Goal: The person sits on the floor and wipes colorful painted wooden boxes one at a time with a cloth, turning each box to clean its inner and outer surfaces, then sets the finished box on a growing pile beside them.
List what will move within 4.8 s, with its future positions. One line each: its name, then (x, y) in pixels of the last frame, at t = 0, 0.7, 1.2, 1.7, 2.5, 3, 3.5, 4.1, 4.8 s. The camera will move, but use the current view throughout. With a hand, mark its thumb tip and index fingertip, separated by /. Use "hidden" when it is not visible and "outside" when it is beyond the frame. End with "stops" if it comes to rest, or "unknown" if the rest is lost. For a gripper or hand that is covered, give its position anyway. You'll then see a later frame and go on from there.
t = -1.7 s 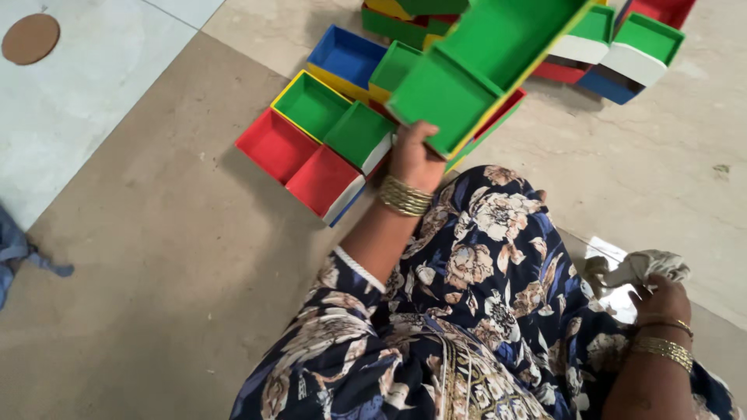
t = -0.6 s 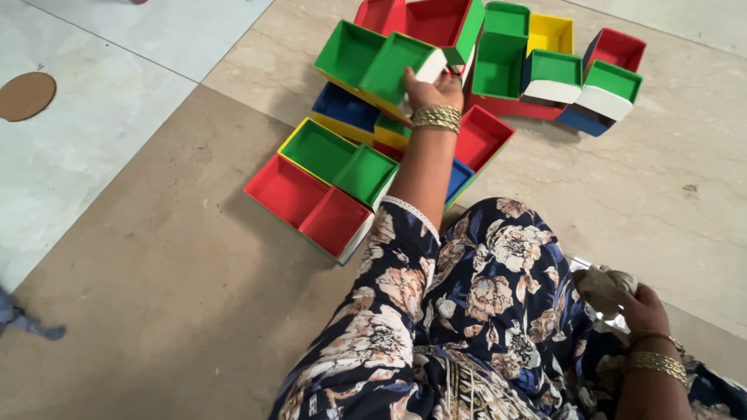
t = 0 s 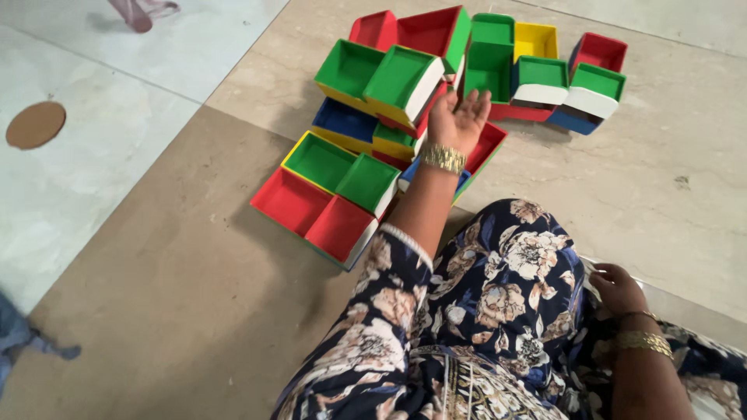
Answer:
wooden truck box with green top, yellow sides and red front: (379, 82) (379, 82) (379, 82) (379, 82) (345, 125) (382, 119) (381, 112) (381, 105) (351, 108)
off-white wiping cloth: (591, 278) (563, 266) (667, 258) (612, 278) (591, 280) (586, 278) (588, 279) (578, 280) outside
left hand: (454, 76)/(464, 75) (579, 180)/(588, 180) (606, 206)/(605, 209) (629, 205)/(622, 207) (377, 169)/(349, 163) (403, 111)/(388, 92) unknown
right hand: (580, 266)/(586, 255) (555, 274)/(559, 272) (684, 266)/(681, 266) (630, 269)/(635, 273) (589, 278)/(592, 277) (585, 279)/(588, 279) (584, 281)/(584, 279) (578, 284)/(577, 281) outside

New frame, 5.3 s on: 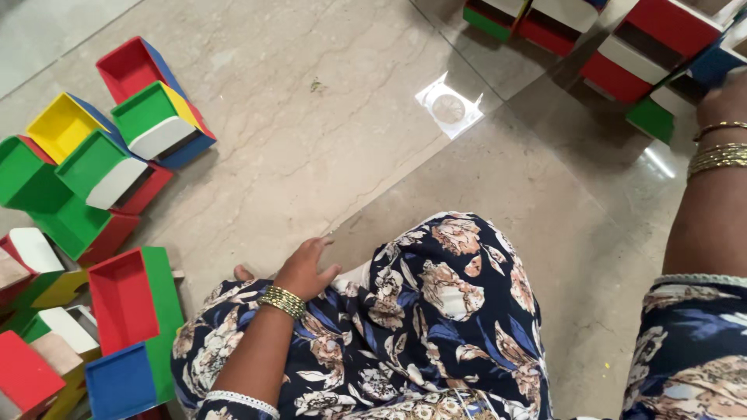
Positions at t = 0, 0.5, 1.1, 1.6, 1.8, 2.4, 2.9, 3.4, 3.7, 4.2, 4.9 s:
off-white wiping cloth: (597, 171) (745, 163) (566, 288) (362, 270) (361, 276) (329, 242) (341, 175) (364, 143) (286, 223) (394, 141) (361, 222)
green wooden truck box with red roof and yellow bed: hidden hidden (483, 186) (321, 203) (332, 188) (323, 204) (328, 229) (328, 218) (330, 206) (322, 211) (324, 201)
left hand: (338, 268)/(330, 239) (338, 272)/(331, 243) (353, 263)/(341, 223) (291, 227)/(281, 211) (323, 238)/(310, 219) (330, 245)/(308, 214) (316, 257)/(299, 228) (308, 249)/(295, 224) (308, 251)/(294, 230) (293, 238)/(282, 218) (254, 215)/(247, 215)
right hand: (688, 110)/(708, 84) (713, 148)/(727, 125) (568, 236)/(572, 214) (368, 238)/(368, 225) (366, 244)/(369, 232) (353, 236)/(352, 220) (351, 182)/(341, 163) (364, 140)/(365, 124) (307, 233)/(292, 211) (382, 117)/(395, 110) (369, 221)/(366, 215)

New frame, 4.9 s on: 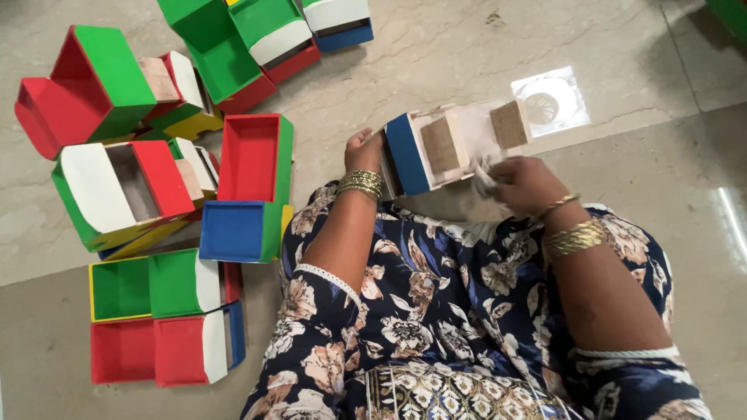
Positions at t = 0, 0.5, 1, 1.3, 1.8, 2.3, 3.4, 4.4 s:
off-white wiping cloth: (487, 177) (483, 109) (448, 116) (456, 118) (483, 133) (495, 140) hidden (511, 130)
green wooden truck box with red roof and yellow bed: (453, 142) (452, 136) (485, 144) (485, 146) (488, 149) (477, 145) (485, 147) (466, 159)
left hand: (382, 128)/(370, 126) (394, 141)/(387, 126) (421, 148)/(426, 142) (441, 150)/(438, 136) (452, 165)/(441, 131) (443, 168)/(426, 122) (427, 202)/(437, 187) (435, 200)/(423, 184)
right hand: (497, 179)/(495, 172) (481, 145)/(484, 123) (474, 171)/(462, 144) (465, 147)/(469, 129) (496, 153)/(504, 132) (493, 146)/(497, 112) (490, 171)/(482, 152) (514, 138)/(522, 116)

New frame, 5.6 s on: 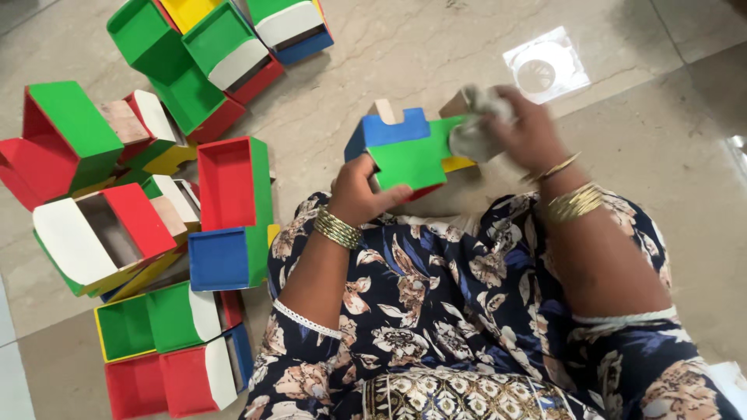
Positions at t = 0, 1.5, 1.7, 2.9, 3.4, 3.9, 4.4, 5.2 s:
off-white wiping cloth: (479, 123) (394, 141) (394, 174) (458, 113) (460, 163) (532, 107) (490, 124) (708, 106)
green wooden truck box with red roof and yellow bed: (418, 149) (430, 137) (426, 137) (430, 146) (436, 134) (287, 80) (163, 142) (171, 147)
left hand: (406, 190)/(393, 163) (356, 138)/(373, 130) (355, 136)/(373, 130) (386, 151)/(381, 143) (410, 142)/(379, 111) (269, 155)/(249, 151) (169, 184)/(169, 181) (365, 179)/(331, 155)
right hand: (487, 117)/(493, 89) (393, 191)/(385, 150) (399, 213)/(395, 177) (439, 152)/(462, 133) (443, 173)/(438, 150) (535, 96)/(514, 81) (479, 119)/(467, 110) (719, 89)/(741, 85)

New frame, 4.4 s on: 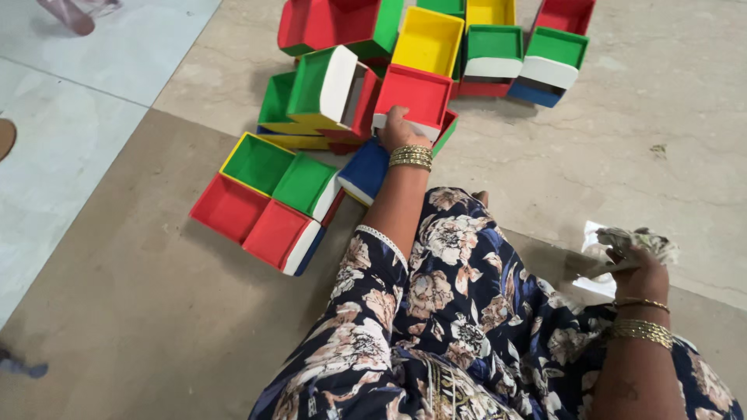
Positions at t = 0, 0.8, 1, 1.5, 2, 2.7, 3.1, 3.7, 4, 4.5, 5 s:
off-white wiping cloth: (636, 247) outside outside outside (700, 346) (581, 241) (609, 259) (735, 298) outside (644, 225) (671, 245)
green wooden truck box with yellow roof and red bed: hidden outside outside outside outside (679, 270) (678, 272) (638, 259) (643, 233) (652, 231) (652, 227)
left hand: (401, 99)/(392, 97) (507, 209)/(488, 174) (504, 212)/(502, 193) (514, 219)/(516, 205) (534, 237)/(536, 219) (565, 257)/(576, 235) (580, 242)/(587, 221) (581, 219)/(556, 221) (575, 229)/(584, 194) (581, 245)/(598, 205) (591, 215)/(594, 164)
right hand: (633, 237)/(623, 225) outside outside outside (716, 352)/(735, 362) (592, 244)/(589, 225) (622, 260)/(635, 238) outside outside (632, 237)/(637, 217) (683, 238)/(681, 242)

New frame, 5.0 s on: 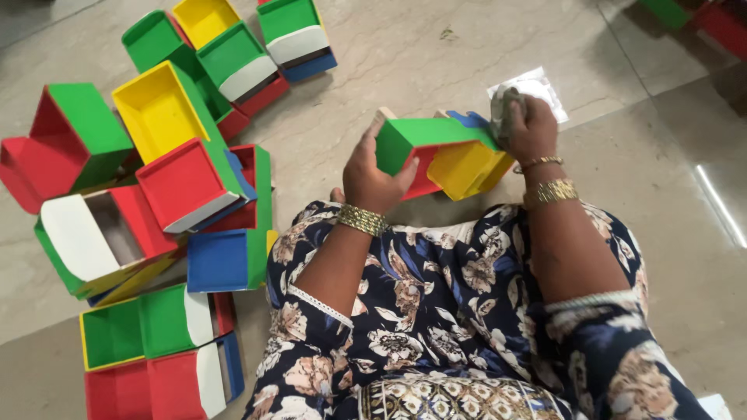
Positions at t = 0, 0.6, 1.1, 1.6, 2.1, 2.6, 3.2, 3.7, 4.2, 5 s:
off-white wiping cloth: (507, 114) (439, 155) (437, 153) (501, 111) (462, 106) (468, 156) (468, 120) (443, 130) (441, 126) (449, 138)
green wooden truck box with yellow roof and red bed: (444, 154) (444, 150) (441, 148) (420, 141) (410, 133) (420, 158) (412, 143) (407, 147) (403, 143) (398, 136)
left hand: (413, 159)/(380, 114) (435, 172)/(407, 115) (429, 170)/(402, 116) (406, 144)/(361, 104) (390, 166)/(394, 126) (422, 190)/(387, 139) (398, 170)/(367, 138) (407, 173)/(375, 145) (400, 151)/(373, 139) (367, 130)/(350, 135)
right hand: (509, 104)/(512, 105) (419, 181)/(413, 161) (429, 165)/(427, 149) (506, 130)/(506, 103) (454, 136)/(455, 124) (502, 138)/(494, 121) (479, 127)/(479, 108) (450, 131)/(444, 115) (456, 135)/(454, 116) (447, 154)/(451, 136)

